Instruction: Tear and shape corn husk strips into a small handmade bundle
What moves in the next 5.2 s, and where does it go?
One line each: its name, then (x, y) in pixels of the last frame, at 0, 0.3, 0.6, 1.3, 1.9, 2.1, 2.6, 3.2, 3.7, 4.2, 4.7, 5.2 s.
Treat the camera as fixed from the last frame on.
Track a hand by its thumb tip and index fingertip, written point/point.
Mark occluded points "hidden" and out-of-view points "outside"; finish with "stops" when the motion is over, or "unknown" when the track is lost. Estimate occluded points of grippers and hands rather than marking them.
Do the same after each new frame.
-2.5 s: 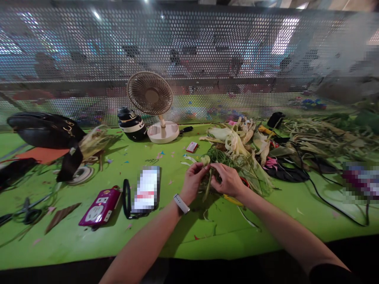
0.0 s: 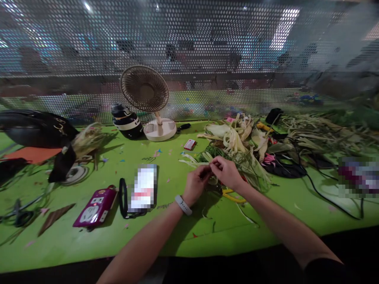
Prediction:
left hand: (214, 174)/(214, 170) (214, 175)/(212, 172) (215, 177)/(214, 174) (212, 170)/(210, 167) (209, 166)/(204, 163) (208, 165)/(203, 163) (210, 168)/(205, 163) (209, 168)/(206, 162) (208, 165)/(204, 162) (204, 163)/(204, 160) (202, 160)/(203, 160) (208, 166)/(204, 159)
right hand: (211, 166)/(210, 167) (212, 172)/(209, 164) (214, 168)/(210, 163) (210, 167)/(210, 158) (217, 158)/(215, 163) (219, 157)/(219, 166) (217, 159)/(213, 163) (212, 162)/(209, 156) (212, 165)/(207, 158) (213, 162)/(208, 161) (214, 160)/(211, 163) (211, 166)/(207, 163)

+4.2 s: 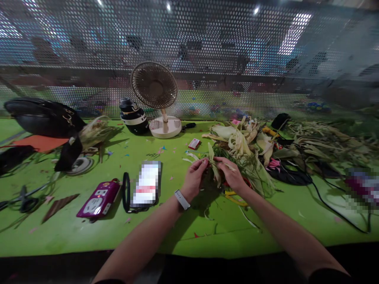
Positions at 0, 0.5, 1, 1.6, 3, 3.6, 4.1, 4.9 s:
pale green corn husk strip: (212, 162) (212, 161) (213, 160) (222, 164) (223, 167) (219, 169) (218, 171) (220, 175)
left hand: (210, 162)/(208, 160) (208, 160)/(207, 160) (213, 166)/(209, 159) (220, 170)/(211, 163) (221, 175)/(213, 170) (219, 174)/(213, 169) (221, 180)/(213, 170) (219, 182)/(218, 174)
right hand: (217, 163)/(212, 161) (219, 161)/(215, 163) (216, 166)/(212, 163) (238, 149)/(235, 151) (227, 152)/(223, 149) (221, 166)/(219, 165) (221, 167)/(222, 170) (221, 171)/(222, 172)

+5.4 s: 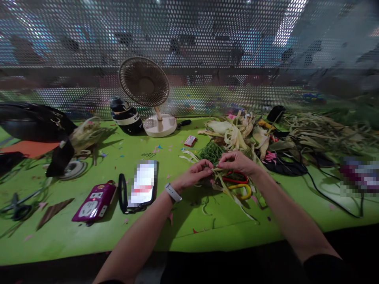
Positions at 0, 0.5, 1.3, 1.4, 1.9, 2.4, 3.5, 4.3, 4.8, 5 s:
pale green corn husk strip: (216, 171) (215, 171) (216, 167) (217, 167) (216, 158) (214, 156) (215, 156) (219, 156) (215, 155) (215, 158)
left hand: (214, 172)/(212, 170) (215, 172)/(213, 171) (214, 170)/(210, 168) (215, 172)/(211, 168) (208, 161)/(208, 156) (205, 158)/(205, 149) (208, 162)/(206, 159) (207, 159)/(204, 162) (208, 163)/(204, 159) (211, 164)/(208, 161)
right hand: (218, 167)/(219, 168) (216, 169)/(219, 170) (215, 161)/(212, 157) (215, 162)/(211, 157) (230, 142)/(228, 151) (221, 151)/(228, 160) (219, 154)/(215, 156) (223, 147)/(219, 150) (224, 146)/(220, 152) (218, 151)/(215, 157)

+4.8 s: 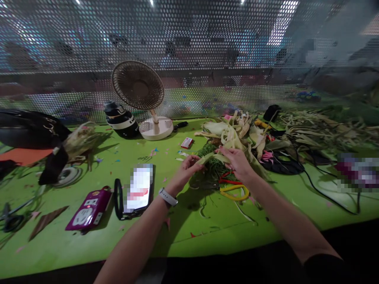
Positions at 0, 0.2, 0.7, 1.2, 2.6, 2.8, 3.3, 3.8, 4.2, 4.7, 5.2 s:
pale green corn husk strip: (211, 157) (212, 160) (211, 160) (210, 163) (209, 157) (214, 160) (213, 159) (206, 158) (199, 162) (204, 163) (204, 165)
left hand: (204, 165)/(201, 161) (207, 166)/(205, 162) (208, 164)/(203, 175) (211, 169)/(207, 170) (207, 162)/(208, 161) (205, 161)/(207, 162) (212, 176)/(216, 164) (208, 164)/(205, 169) (202, 158)/(198, 164) (202, 161)/(203, 163) (206, 164)/(203, 166)
right hand: (220, 148)/(217, 153) (214, 152)/(211, 159) (209, 157)/(209, 165) (207, 159)/(207, 167) (210, 154)/(210, 160) (218, 148)/(214, 151) (211, 155)/(207, 158) (209, 158)/(207, 147) (208, 158)/(207, 154) (204, 166)/(209, 171) (205, 166)/(206, 168)

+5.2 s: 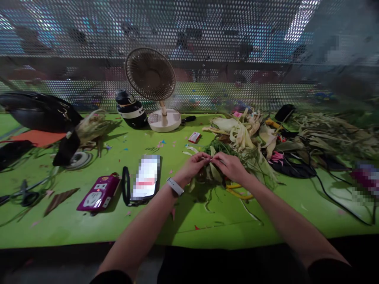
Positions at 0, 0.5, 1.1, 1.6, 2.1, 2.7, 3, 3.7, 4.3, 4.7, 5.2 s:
pale green corn husk strip: (211, 161) (210, 160) (209, 163) (210, 158) (211, 159) (211, 155) (212, 152) (215, 154) (209, 156) (212, 156) (212, 155)
left hand: (214, 160)/(210, 162) (210, 155)/(208, 157) (207, 153)/(203, 160) (211, 156)/(207, 161) (211, 156)/(206, 161) (191, 145)/(193, 148) (206, 153)/(207, 161) (217, 162)/(214, 163) (208, 157)/(207, 162) (216, 161)/(214, 165) (220, 164)/(221, 165)
right hand: (212, 162)/(213, 164) (211, 166)/(214, 166) (215, 162)/(218, 169) (214, 162)/(219, 169) (215, 163)/(220, 169) (218, 160)/(219, 166) (219, 159)/(220, 165) (219, 157)/(219, 154) (217, 163)/(213, 162) (219, 161)/(214, 158) (221, 158)/(214, 153)

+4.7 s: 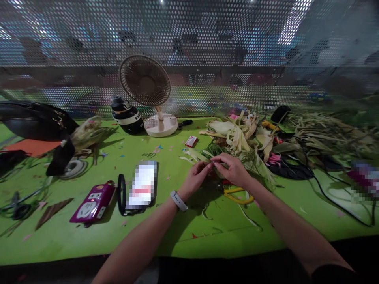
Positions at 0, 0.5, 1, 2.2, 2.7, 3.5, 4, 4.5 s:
pale green corn husk strip: (209, 159) (209, 159) (209, 159) (212, 161) (215, 165) (211, 162) (210, 159) (210, 159)
left hand: (213, 165)/(211, 169) (217, 168)/(218, 168) (213, 164)/(213, 170) (217, 167)/(219, 173) (215, 169)/(220, 186) (210, 164)/(211, 175) (212, 165)/(212, 168) (211, 163)/(211, 166)
right hand: (216, 164)/(211, 161) (218, 161)/(211, 156) (217, 160)/(212, 158) (219, 158)/(220, 159) (217, 157)/(216, 154) (217, 166)/(217, 166) (217, 165)/(218, 164) (215, 164)/(212, 158)

